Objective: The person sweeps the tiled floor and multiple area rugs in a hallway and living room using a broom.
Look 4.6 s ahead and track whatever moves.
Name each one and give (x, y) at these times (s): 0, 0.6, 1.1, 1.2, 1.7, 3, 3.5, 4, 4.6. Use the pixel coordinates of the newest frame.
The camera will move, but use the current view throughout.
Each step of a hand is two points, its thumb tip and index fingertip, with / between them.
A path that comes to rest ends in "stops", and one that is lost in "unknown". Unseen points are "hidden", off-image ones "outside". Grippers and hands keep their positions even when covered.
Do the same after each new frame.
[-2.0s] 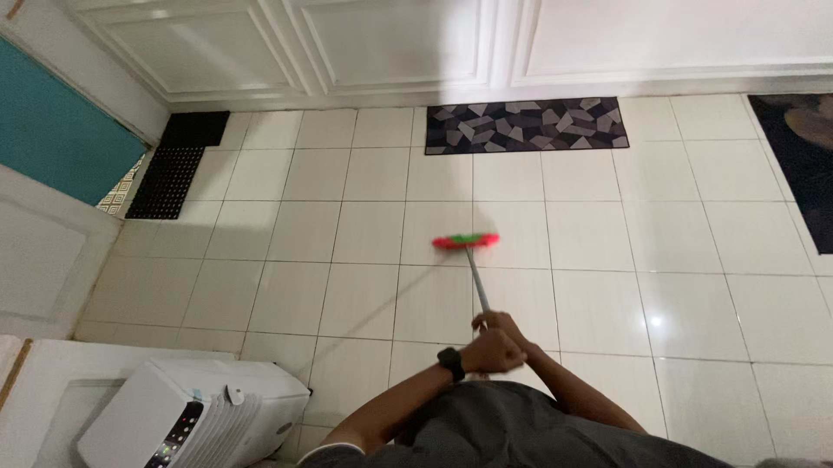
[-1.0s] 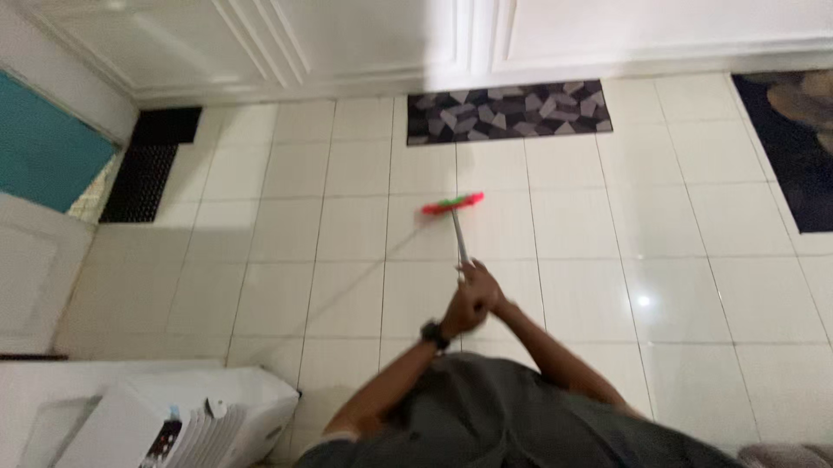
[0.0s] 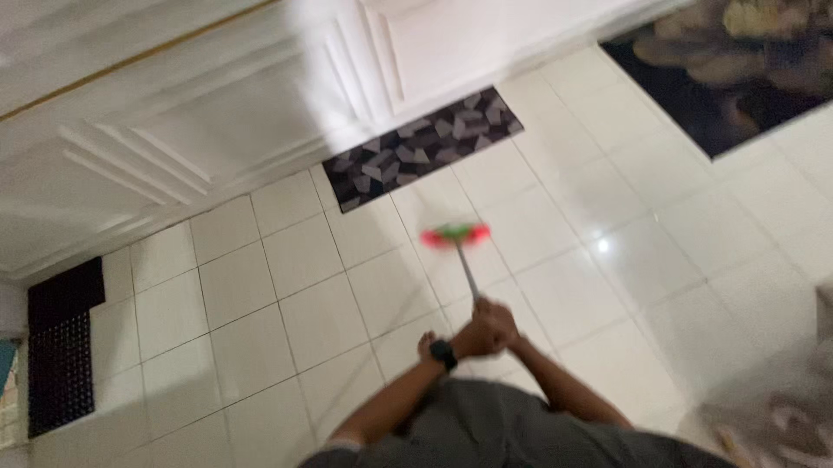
red and green broom with gray handle: (466, 270) (440, 291) (445, 262) (445, 263) (482, 217) (549, 105) (539, 74) (571, 58) (608, 2)
left hand: (510, 336)/(499, 340) (450, 365)/(431, 367) (433, 333)/(415, 334) (436, 325)/(419, 326) (491, 267)/(471, 267) (547, 141)/(545, 146) (547, 86)/(544, 93) (570, 82)/(563, 88) (600, 14)/(597, 15)
right hand: (470, 310)/(469, 297) (431, 323)/(431, 315) (427, 306)/(434, 305) (429, 297)/(434, 296) (468, 243)/(476, 246) (530, 134)/(534, 136) (525, 105)/(527, 108) (547, 88)/(552, 91) (594, 85)/(606, 84)

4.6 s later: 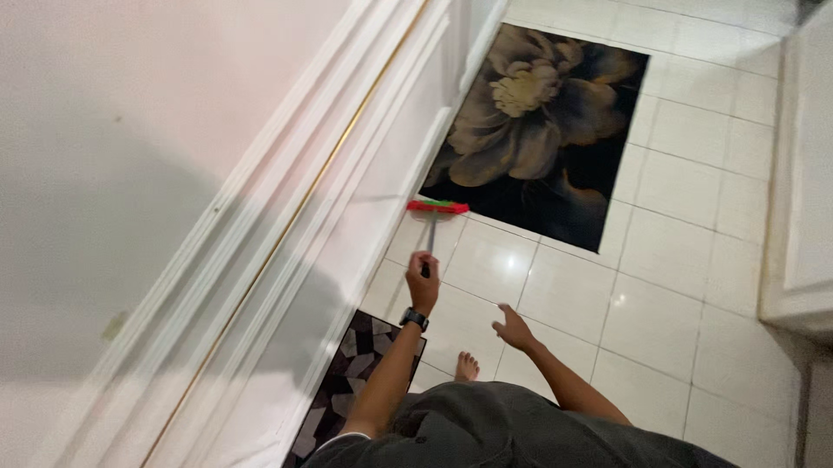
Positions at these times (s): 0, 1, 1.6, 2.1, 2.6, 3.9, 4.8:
red and green broom with gray handle: (432, 234) (426, 343) (437, 279) (434, 221) (421, 185) (606, 165) (531, 100)
left hand: (435, 256)/(431, 255) (404, 402)/(406, 395) (425, 329)/(427, 322) (435, 231)/(433, 238) (452, 215)/(457, 210) (583, 165)/(586, 162) (563, 123)/(556, 125)
right hand: (489, 321)/(496, 299) (504, 400)/(512, 403) (506, 357)/(508, 363) (502, 305)/(505, 306) (452, 185)/(436, 191) (531, 131)/(535, 148) (600, 72)/(602, 93)

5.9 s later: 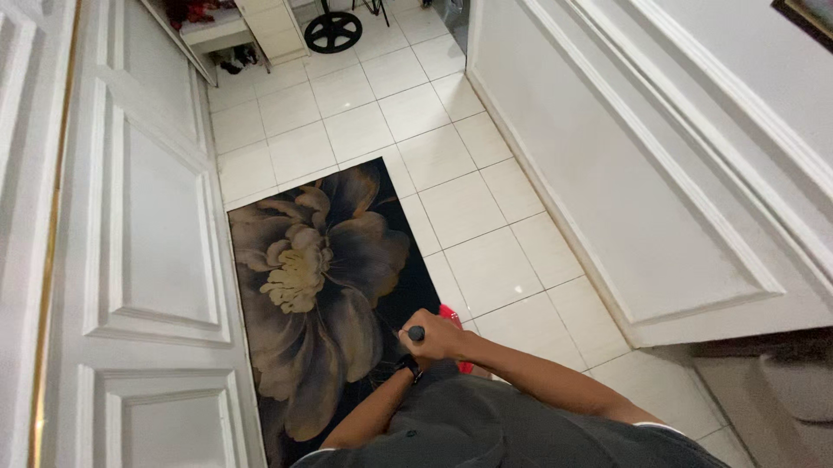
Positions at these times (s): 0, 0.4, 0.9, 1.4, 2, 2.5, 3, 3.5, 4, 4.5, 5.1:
red and green broom with gray handle: (446, 320) (478, 279) (455, 212) (423, 231) (516, 175) (438, 197) (430, 191) (488, 154) (508, 113) (383, 185) (469, 128)
left hand: (453, 331)/(450, 315) (467, 295)/(468, 290) (466, 232)/(470, 221) (465, 216)/(462, 215) (494, 201)/(497, 199) (476, 190)/(474, 189) (459, 189)/(461, 191) (481, 178)/(484, 177) (496, 145)/(501, 141) (418, 185)/(415, 185) (461, 141)/(459, 144)
right hand: (402, 337)/(421, 348) (413, 336)/(419, 332) (422, 224)/(447, 231) (479, 171)/(495, 186) (436, 219)/(448, 224) (487, 119)/(502, 141) (460, 146)/(470, 160) (448, 172)/(453, 178) (463, 100)/(482, 112) (440, 119)/(461, 128) (393, 142)/(397, 147)

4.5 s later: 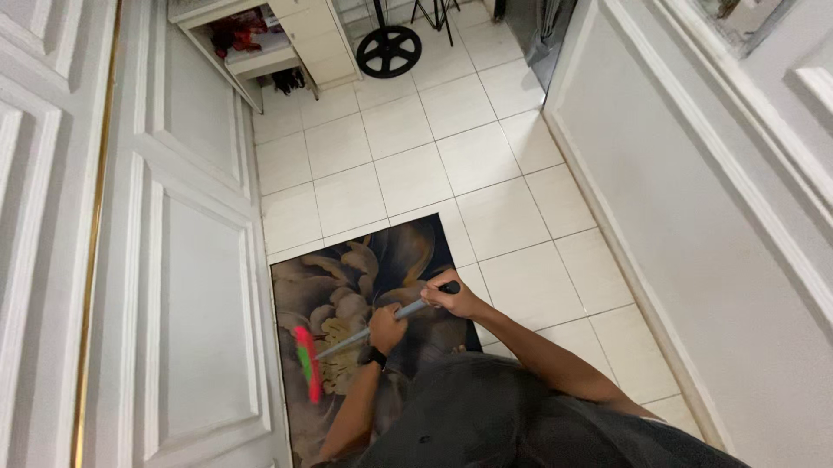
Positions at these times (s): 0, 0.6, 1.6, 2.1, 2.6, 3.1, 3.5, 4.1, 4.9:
red and green broom with gray handle: (357, 338) (465, 276) (490, 251) (591, 207) (487, 207) (509, 179) (489, 161) (464, 182) (584, 149)
left hand: (406, 316)/(404, 314) (459, 276)/(457, 278) (511, 248)/(501, 240) (573, 226)/(576, 229) (516, 209)/(517, 208) (514, 197)/(517, 196) (493, 181)/(494, 182) (479, 199)/(482, 199) (574, 161)/(578, 161)
right hand: (422, 290)/(445, 302) (370, 299)/(376, 301) (490, 224)/(509, 239) (516, 243)/(534, 252) (557, 162)/(575, 177) (477, 188)/(481, 195) (447, 160)/(462, 174) (460, 178)/(467, 186) (518, 169)/(528, 176)

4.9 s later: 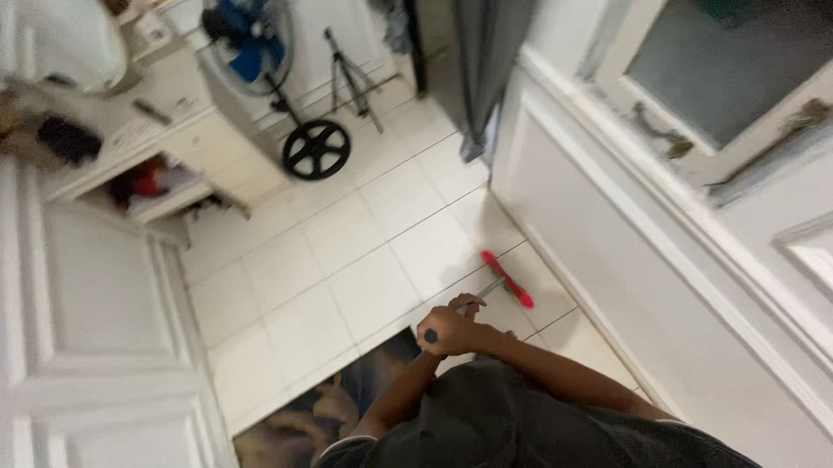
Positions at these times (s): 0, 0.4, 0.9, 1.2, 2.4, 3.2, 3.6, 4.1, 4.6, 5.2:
red and green broom with gray handle: (487, 291) (519, 253) (475, 207) (447, 210) (295, 271) (199, 356) (241, 329) (408, 239) (342, 278) (208, 337)
left hand: (482, 299)/(485, 300) (508, 267)/(513, 265) (478, 239)/(486, 235) (456, 241)/(458, 238) (288, 309)/(298, 326) (222, 340)/(223, 354) (260, 320)/(261, 332) (377, 285)/(384, 278) (328, 313)/(337, 311) (214, 329)/(221, 333)
right hand: (427, 337)/(439, 341) (455, 286)/(475, 294) (441, 218)/(444, 229) (430, 213)/(425, 223) (218, 258)/(222, 259) (217, 317)/(217, 315) (267, 297)/(257, 295) (321, 302)/(318, 288) (254, 298)/(259, 287) (128, 278)/(127, 302)

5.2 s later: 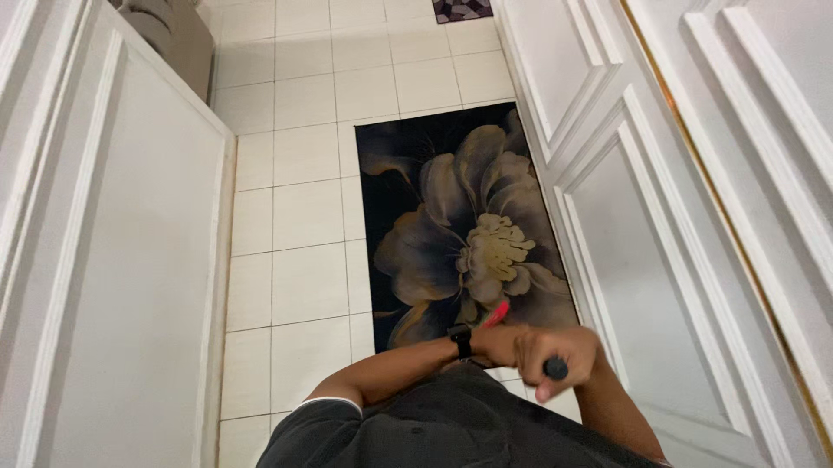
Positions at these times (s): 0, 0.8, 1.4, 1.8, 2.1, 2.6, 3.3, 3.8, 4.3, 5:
red and green broom with gray handle: (502, 325) (520, 286) (390, 296) (284, 305) (286, 307) (369, 240) (477, 214) (505, 222) (348, 241) (322, 228)
left hand: (529, 362)/(527, 358) (512, 306)/(507, 305) (409, 294)/(405, 300) (334, 308)/(327, 314) (340, 306)/(334, 312) (400, 262)/(386, 273) (473, 238)/(472, 240) (491, 233)/(489, 228) (393, 248)/(383, 252) (365, 229)/(360, 240)
right hand: (541, 398)/(561, 378) (458, 270)/(468, 290) (367, 278)/(382, 293) (327, 293)/(335, 307) (336, 289)/(345, 302) (355, 272)/(371, 284) (418, 240)/(430, 251) (430, 220)/(447, 233) (371, 220)/(383, 238) (336, 218)/(345, 230)

